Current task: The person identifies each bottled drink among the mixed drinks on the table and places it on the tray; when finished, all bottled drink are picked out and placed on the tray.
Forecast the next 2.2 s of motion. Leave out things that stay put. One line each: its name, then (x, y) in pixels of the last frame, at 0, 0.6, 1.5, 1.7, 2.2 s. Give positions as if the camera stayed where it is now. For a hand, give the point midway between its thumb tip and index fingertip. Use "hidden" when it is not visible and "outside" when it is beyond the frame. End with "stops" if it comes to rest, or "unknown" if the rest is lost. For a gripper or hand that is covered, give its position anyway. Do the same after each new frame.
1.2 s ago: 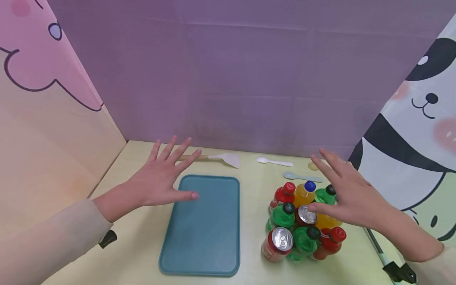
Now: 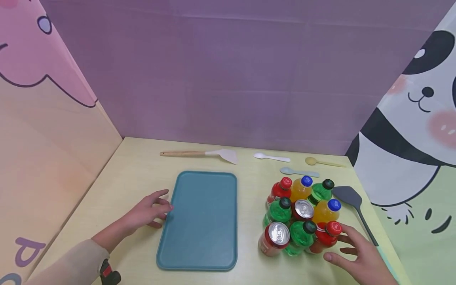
red-capped cola bottle: (325, 237) (325, 239) (344, 215) (324, 200) (242, 169)
right hand: (317, 232) (314, 230) (340, 205) (325, 190) (235, 161)

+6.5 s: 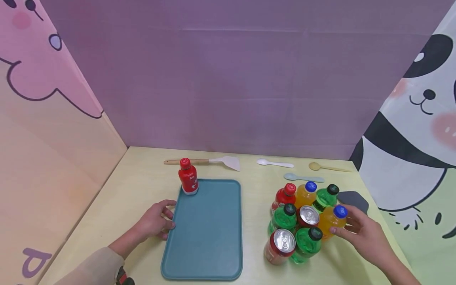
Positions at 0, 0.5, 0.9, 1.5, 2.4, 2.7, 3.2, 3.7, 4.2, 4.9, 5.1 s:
blue-capped orange soda bottle: (331, 222) (336, 222) (348, 204) (265, 164) (207, 176) stops
right hand: (322, 215) (330, 212) (344, 194) (262, 155) (199, 166) (200, 167) (214, 161) (280, 157) (325, 184) (313, 194) (315, 194)

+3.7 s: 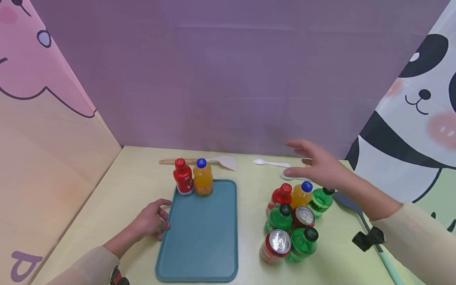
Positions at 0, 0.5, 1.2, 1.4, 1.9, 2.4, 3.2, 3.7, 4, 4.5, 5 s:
black-capped green soda bottle: (321, 201) (321, 201) (321, 201) (321, 201) (330, 197) (341, 167) (243, 153) (220, 169) (221, 178) stops
right hand: (276, 157) (321, 184) (310, 194) (311, 194) (323, 189) (335, 159) (236, 142) (211, 160) (212, 170) (217, 166) (267, 165)

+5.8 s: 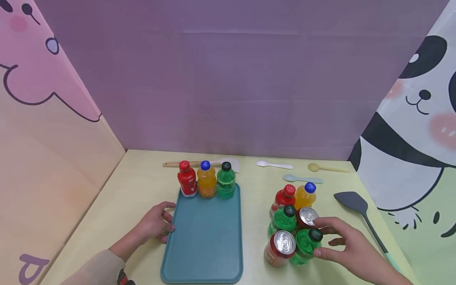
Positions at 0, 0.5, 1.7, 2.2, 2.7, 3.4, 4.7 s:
black-capped green soda bottle: (306, 245) (306, 245) (317, 239) (322, 216) (237, 192) (185, 197) (185, 201)
right hand: (305, 231) (299, 236) (313, 230) (321, 208) (233, 182) (174, 186) (222, 178)

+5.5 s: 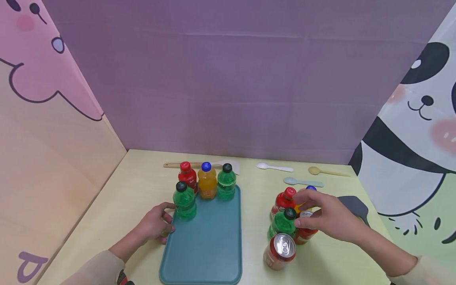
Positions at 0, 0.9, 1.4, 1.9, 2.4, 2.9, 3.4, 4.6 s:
black-capped green soda bottle: (282, 223) (282, 224) (284, 223) (277, 202) (227, 190) (207, 203) stops
right hand: (285, 208) (277, 217) (280, 214) (271, 188) (220, 178) (198, 189) (198, 192) (299, 181)

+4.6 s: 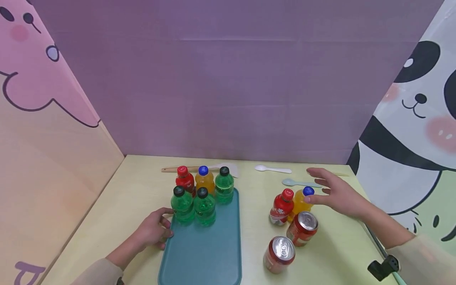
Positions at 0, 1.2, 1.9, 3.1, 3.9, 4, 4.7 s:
blue-capped orange soda bottle: (301, 203) (302, 202) (314, 166) (230, 201) (229, 207) stops
right hand: (297, 182) (296, 189) (312, 150) (220, 189) (221, 193) (225, 186) (279, 189)

